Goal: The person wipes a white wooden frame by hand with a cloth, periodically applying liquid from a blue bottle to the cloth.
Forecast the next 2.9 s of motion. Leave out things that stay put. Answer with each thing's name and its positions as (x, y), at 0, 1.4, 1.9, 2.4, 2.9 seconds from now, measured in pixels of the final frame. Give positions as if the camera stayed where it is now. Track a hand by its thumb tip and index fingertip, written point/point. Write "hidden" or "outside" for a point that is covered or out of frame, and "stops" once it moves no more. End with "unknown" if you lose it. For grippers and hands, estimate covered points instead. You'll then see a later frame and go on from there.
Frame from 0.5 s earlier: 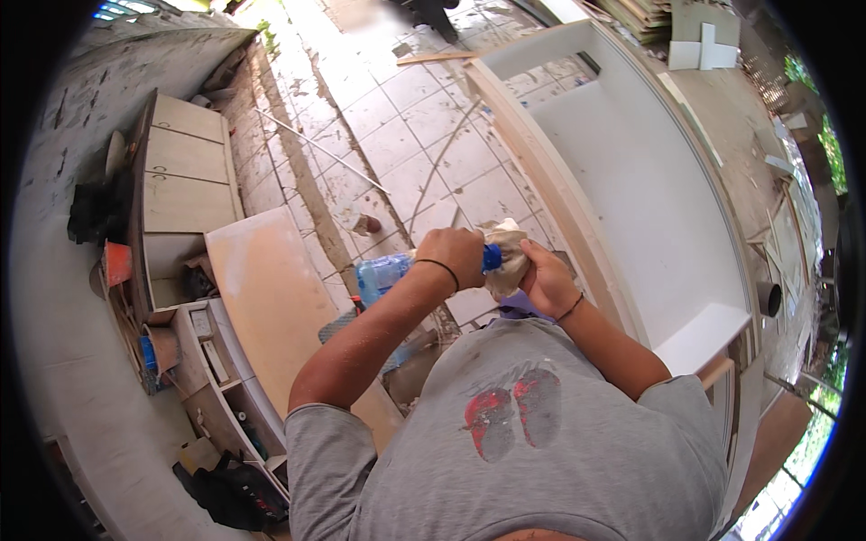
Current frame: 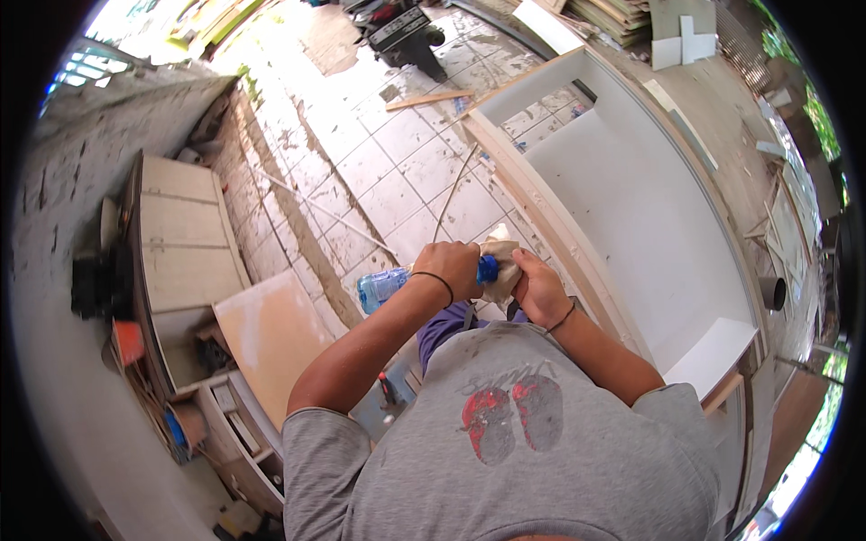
clear blue plastic bottle with blue cap: (419, 281) (517, 99) (513, 116) stops
off-white cloth rag: (501, 265) (551, 202) (503, 164) (509, 146) (527, 180)
left hand: (476, 291)/(466, 265) (520, 104)/(524, 92) (517, 122)/(525, 111) (521, 124)/(528, 111) (525, 119)/(530, 108)
right hand: (517, 249)/(496, 247) (540, 200)/(546, 205) (475, 134)/(493, 134) (497, 144)/(512, 144) (515, 159)/(529, 162)

